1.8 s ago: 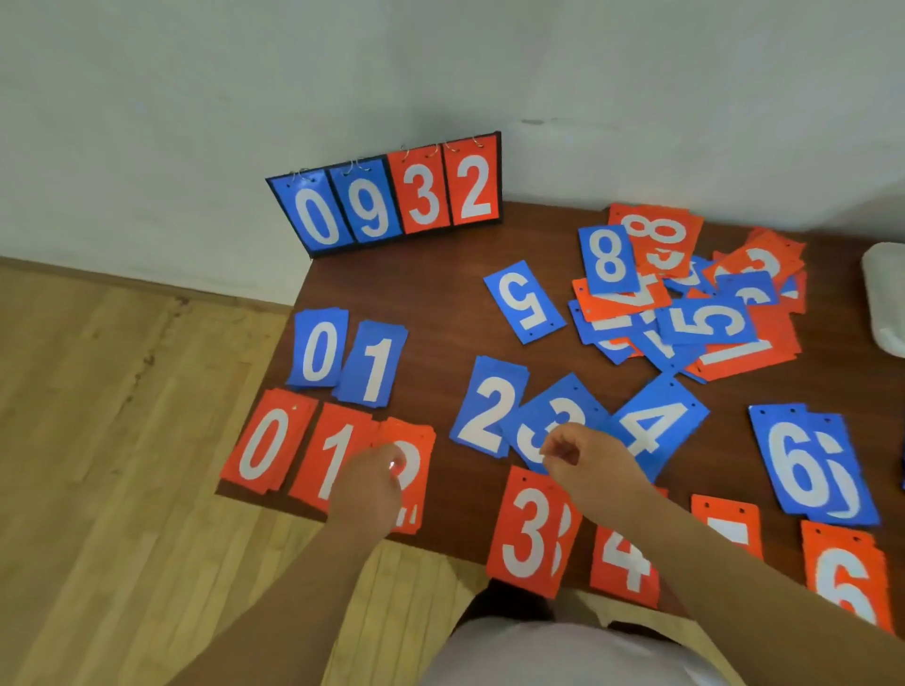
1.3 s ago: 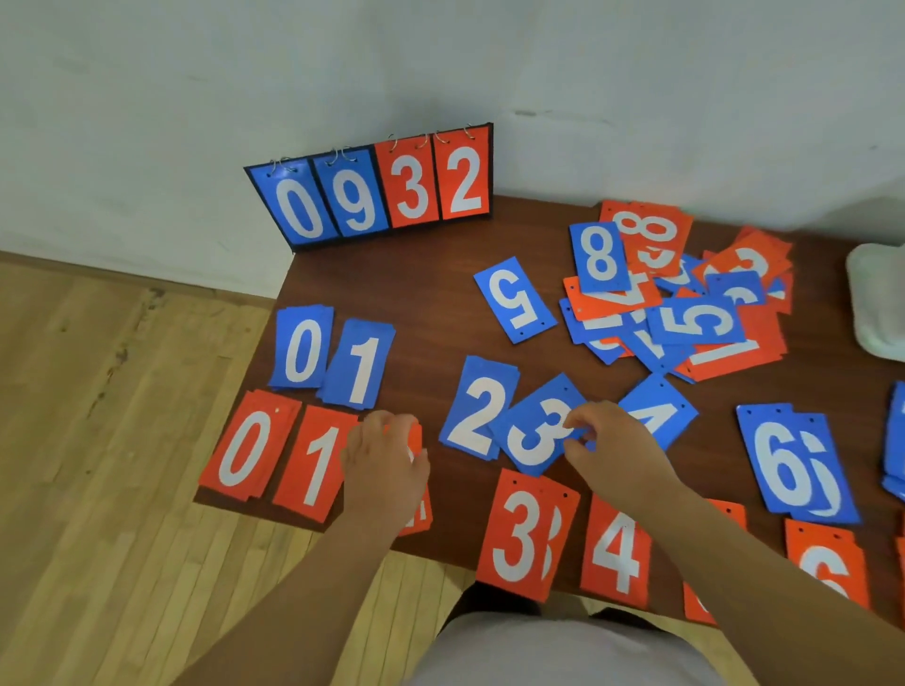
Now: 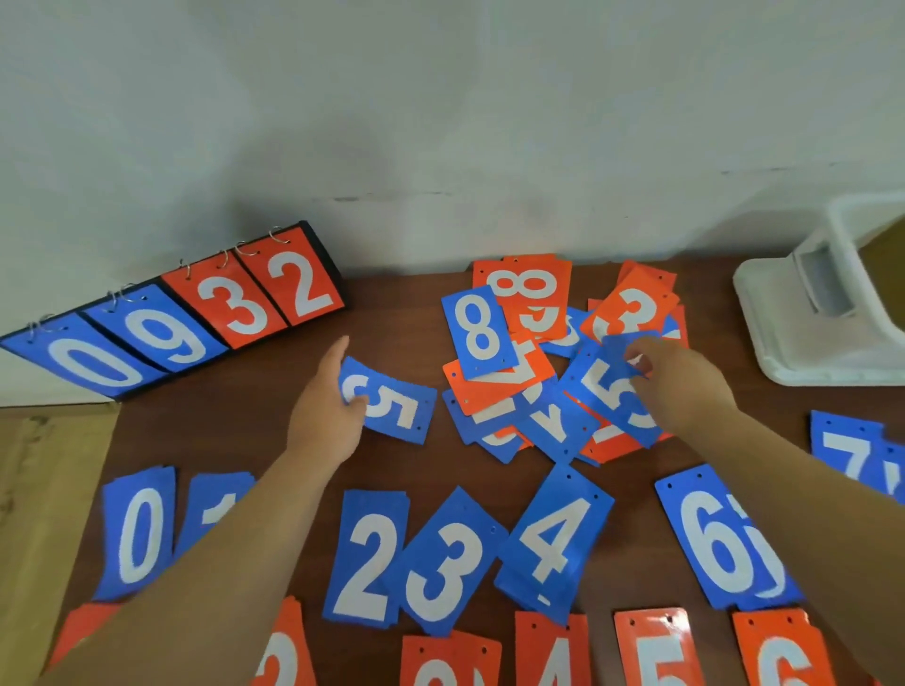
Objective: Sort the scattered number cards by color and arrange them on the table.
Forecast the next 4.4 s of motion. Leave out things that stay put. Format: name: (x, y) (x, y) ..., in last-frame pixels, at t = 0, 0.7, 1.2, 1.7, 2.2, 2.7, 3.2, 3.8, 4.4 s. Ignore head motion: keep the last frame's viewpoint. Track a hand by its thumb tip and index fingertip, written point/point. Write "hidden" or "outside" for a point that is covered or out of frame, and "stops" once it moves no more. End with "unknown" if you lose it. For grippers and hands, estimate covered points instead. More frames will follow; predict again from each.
blue number 5 card: (385, 400) (430, 544) (593, 545) (638, 535) stops
blue number 5 card: (617, 388) (668, 547) (645, 548) hidden hidden hidden hidden hidden hidden
blue number 8 card: (478, 330) (478, 330) (478, 330) (478, 330) (478, 330) (479, 327) (483, 322) (623, 542) (590, 602)
red number 1 card: (611, 438) (611, 438) (611, 438) (611, 438) (611, 438) (628, 410) (668, 407) (779, 416) (538, 554)
red number 4 card: hidden hidden hidden hidden hidden hidden (673, 376) (696, 409) (696, 409)
left hand: (361, 395)/(343, 335) (414, 585)/(403, 546) (587, 602)/(596, 561) (647, 584)/(635, 526) (595, 483)/(559, 444) (503, 342)/(440, 325) (485, 332)/(470, 304) (622, 550)/(589, 488) (588, 640)/(560, 580)
right hand: (639, 379)/(631, 357) (705, 559)/(690, 526) (677, 546)/(687, 534) (749, 531)/(740, 509) (705, 458)/(700, 436) (645, 407)/(663, 367) (733, 404)/(734, 393) (853, 419)/(846, 388) (650, 598)/(666, 531)

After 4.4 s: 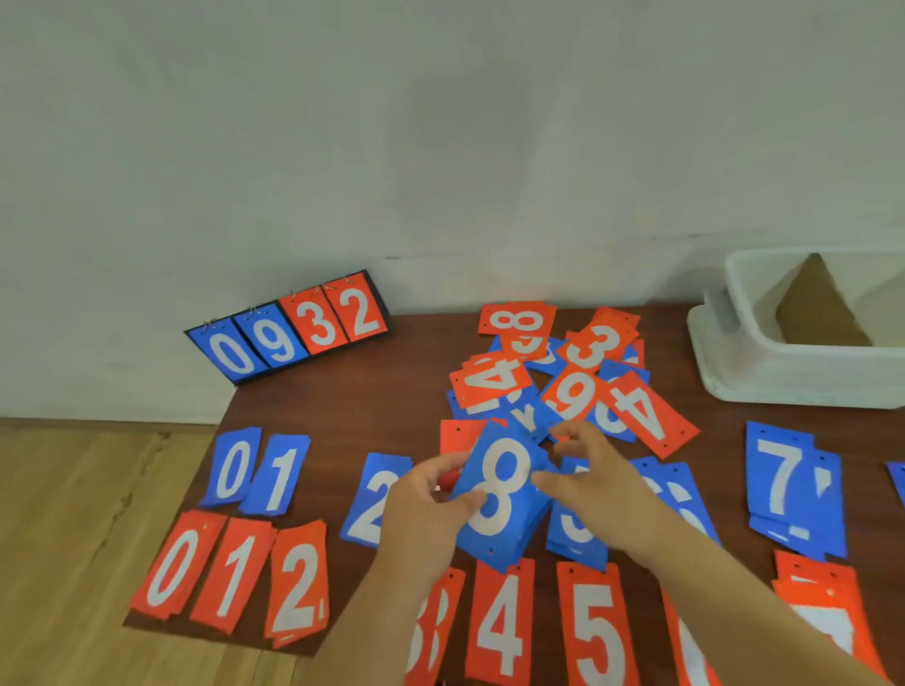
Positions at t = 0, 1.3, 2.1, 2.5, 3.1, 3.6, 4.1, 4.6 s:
blue number 8 card: (501, 485) (332, 510) (366, 506) (599, 527) outside (858, 511) (869, 508) (869, 508)
red number 1 card: (464, 441) (224, 573) (237, 570) stops
left hand: (486, 491)/(473, 453) (206, 569)/(219, 555) (330, 523)/(327, 499) (569, 530)/(576, 506) (892, 523)/outside (817, 524)/(814, 472) (714, 483)/(683, 441) (544, 420)/(512, 390)
right hand: (531, 474)/(547, 435) (355, 507)/(347, 490) (382, 533)/(390, 521) (620, 594)/(630, 585) outside outside/(903, 527) (820, 495)/(811, 468) (654, 428)/(675, 414)

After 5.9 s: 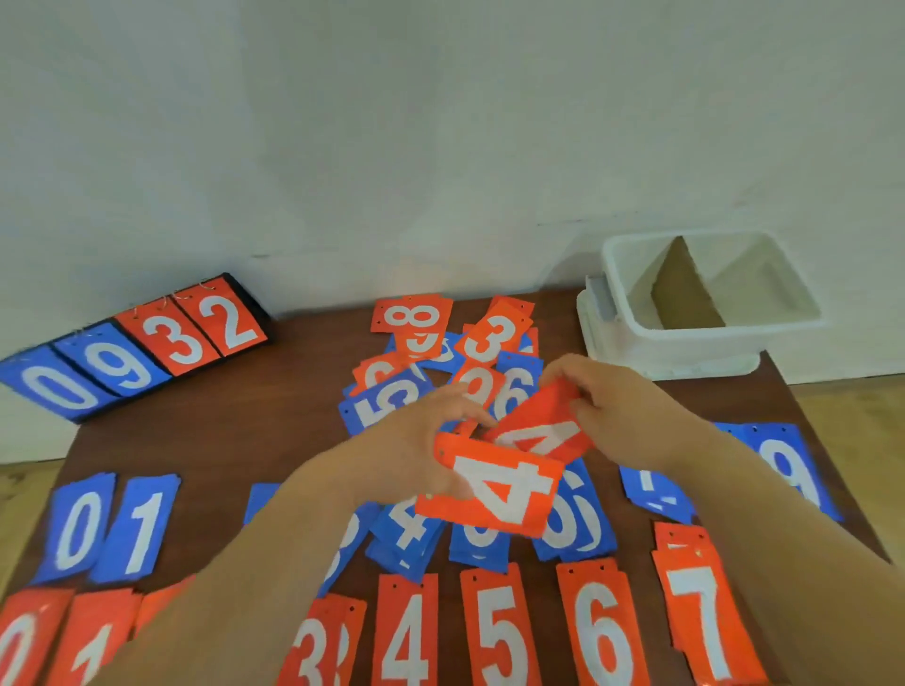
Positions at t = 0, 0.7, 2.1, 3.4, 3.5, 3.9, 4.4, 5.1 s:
red number 4 card: (542, 429) (553, 547) (383, 633) (412, 641) stops
red number 4 card: (491, 484) (660, 557) (427, 648) (439, 680) stops
blue number 5 card: (385, 402) (385, 402) (385, 402) (385, 402) (385, 402) (395, 397) (382, 401) outside
blue number 6 card: (516, 386) (516, 386) (516, 386) (516, 386) (516, 386) (515, 380) (534, 397) (663, 569)
left hand: (469, 488)/(499, 425) (600, 628)/(596, 588) (359, 659)/(369, 625) (375, 527)/(354, 492) (366, 493)/(347, 460) (379, 420)/(362, 386) (357, 408)/(352, 385) (627, 668)/(643, 590)
right hand: (581, 400)/(544, 390) (728, 557)/(730, 556) (436, 659)/(448, 658) (508, 504)/(508, 485) (508, 476)/(512, 461) (492, 396)/(526, 386) (545, 403)/(555, 384) (708, 560)/(701, 532)

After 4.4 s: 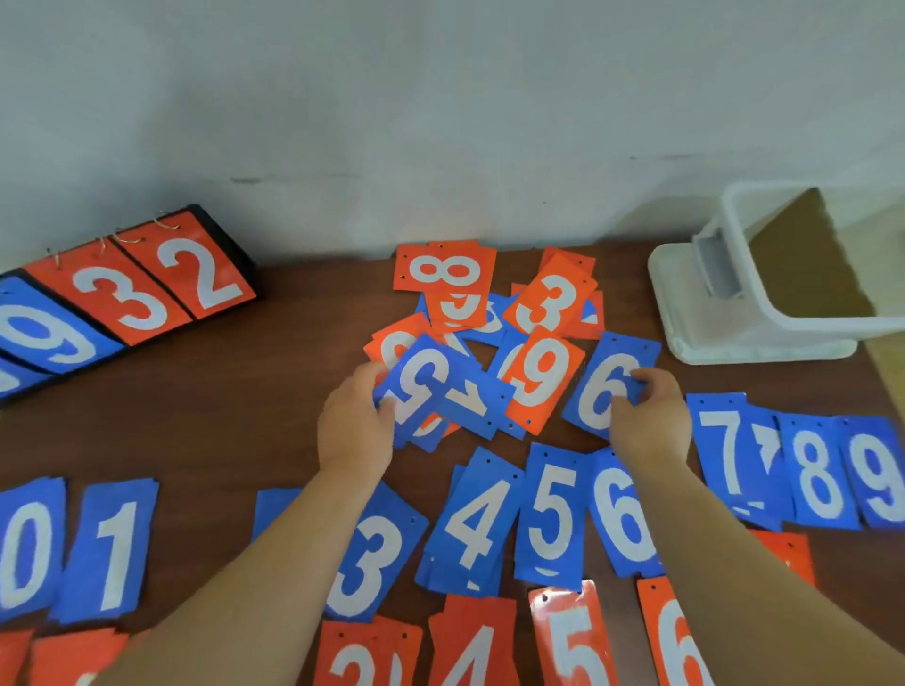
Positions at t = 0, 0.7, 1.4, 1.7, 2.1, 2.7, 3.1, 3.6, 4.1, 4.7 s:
blue number 5 card: (419, 385) outside (825, 650) (667, 580) (560, 516) stops
blue number 6 card: (611, 386) (902, 683) outside outside (357, 650) (531, 597) (646, 508) (638, 510) stops
blue number 1 card: (472, 397) (472, 397) (472, 397) (472, 397) (472, 397) (472, 397) (472, 397) (466, 391) (471, 394) (456, 492)
red number 6 card: (539, 373) (539, 373) (539, 373) (539, 373) (539, 373) (539, 373) (539, 373) (539, 373) (536, 362) (631, 430)
left hand: (389, 395)/(379, 365) outside outside outside (327, 680)/(338, 661) (504, 615)/(528, 603) (572, 525)/(574, 495) (463, 414)/(423, 369) (461, 390)/(435, 347) (423, 518)/(421, 476)
right hand: (625, 394)/(636, 371) outside outside (731, 622)/(725, 615) (593, 555)/(595, 543) (593, 598)/(597, 588) (684, 511)/(674, 495) (574, 402)/(575, 379) (549, 362)/(553, 336) (664, 466)/(672, 431)

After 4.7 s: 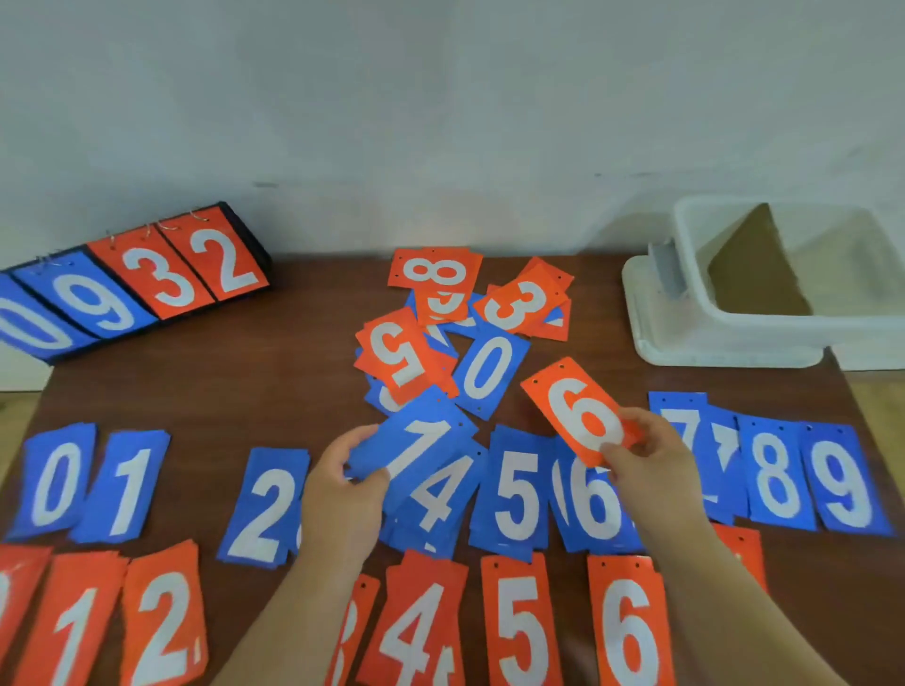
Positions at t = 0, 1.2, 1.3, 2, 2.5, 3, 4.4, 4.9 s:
blue number 1 card: (412, 447) (506, 680) (500, 677) (142, 620) (129, 476) stops
red number 6 card: (580, 410) (629, 632) (630, 635) (615, 615) stops
red number 5 card: (402, 355) (402, 355) (402, 355) (402, 355) (402, 355) (402, 355) (340, 373) (214, 418)
blue number 0 card: (486, 369) (486, 369) (486, 369) (486, 369) (486, 369) (486, 369) (501, 391) (357, 421)
left hand: (382, 468)/(381, 428) outside outside outside/(96, 669) (108, 518)/(109, 494) (202, 488)/(200, 460) (295, 364)/(293, 348) (161, 436)/(163, 412)
right hand: (606, 442)/(615, 412) (675, 685)/(673, 667) (661, 678)/(658, 643) (329, 576)/(325, 545) (307, 525)/(315, 498) (371, 495)/(379, 471) (529, 387)/(530, 360) (392, 405)/(393, 373)

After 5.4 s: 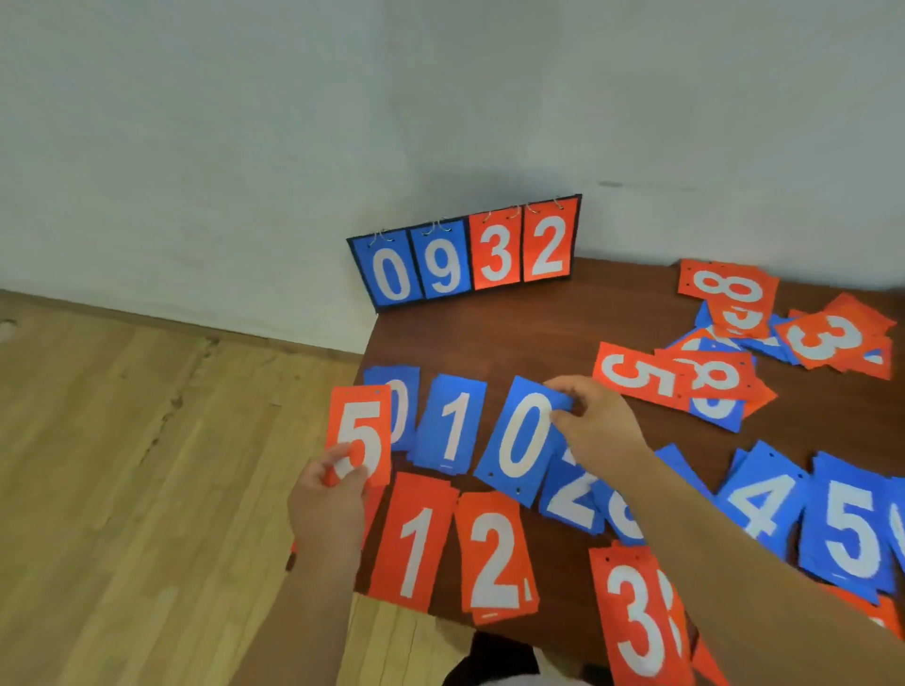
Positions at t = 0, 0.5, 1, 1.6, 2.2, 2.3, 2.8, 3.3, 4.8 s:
red number 5 card: (359, 436) (290, 473) (521, 461) (829, 605) (841, 656) (847, 667) stops
blue number 0 card: (525, 438) (388, 408) stops
red number 5 card: (642, 375) (642, 375) (642, 375) (642, 375) (642, 375) (642, 375) (642, 375) (647, 380) outside
red number 8 card: (711, 375) (711, 375) (711, 375) (711, 375) (711, 375) (711, 375) (711, 375) (702, 375) outside
left hand: (367, 466)/(355, 441) (284, 523)/(283, 492) (516, 519)/(523, 485) (828, 629)/(861, 606) outside/(867, 641) (886, 672)/(860, 614) (671, 439)/(646, 391) (648, 390)/(643, 342) outside
right hand: (556, 412)/(545, 387) (404, 384)/(399, 356) (563, 474)/(557, 456) outside outside outside (823, 468)/(814, 445) (721, 379)/(727, 344) outside

